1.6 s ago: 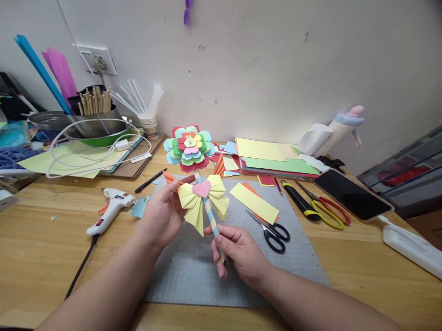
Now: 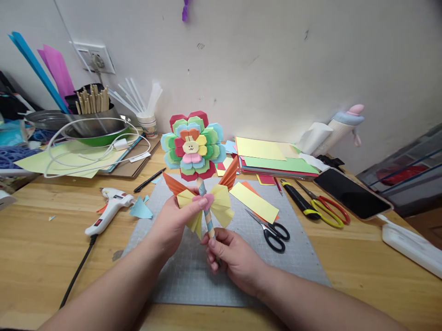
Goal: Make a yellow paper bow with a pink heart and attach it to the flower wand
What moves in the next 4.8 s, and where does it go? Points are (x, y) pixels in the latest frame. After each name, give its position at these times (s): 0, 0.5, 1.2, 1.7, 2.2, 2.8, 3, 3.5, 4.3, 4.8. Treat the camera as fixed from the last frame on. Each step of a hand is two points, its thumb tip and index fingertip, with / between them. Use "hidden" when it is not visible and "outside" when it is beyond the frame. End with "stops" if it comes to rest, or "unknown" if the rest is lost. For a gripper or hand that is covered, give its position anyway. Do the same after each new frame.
paper flower wand with yellow bow and pink heart: (200, 183) (200, 184) (204, 182) (217, 176) (215, 176) (215, 175) (217, 174) (219, 173) (219, 173) (217, 168)
left hand: (209, 198)/(206, 199) (210, 200)/(203, 195) (208, 198)/(203, 191) (200, 190)/(194, 193) (199, 190)/(194, 196) (198, 190)/(193, 195) (199, 190)/(194, 193) (209, 197)/(208, 202) (207, 196)/(202, 202) (189, 186)/(198, 189)
right hand: (208, 240)/(203, 246) (207, 242)/(203, 248) (210, 239)/(205, 245) (216, 228)/(211, 232) (215, 229)/(209, 233) (215, 230)/(209, 234) (216, 229)/(211, 232) (217, 225)/(213, 230) (218, 226)/(213, 231) (225, 212)/(220, 218)

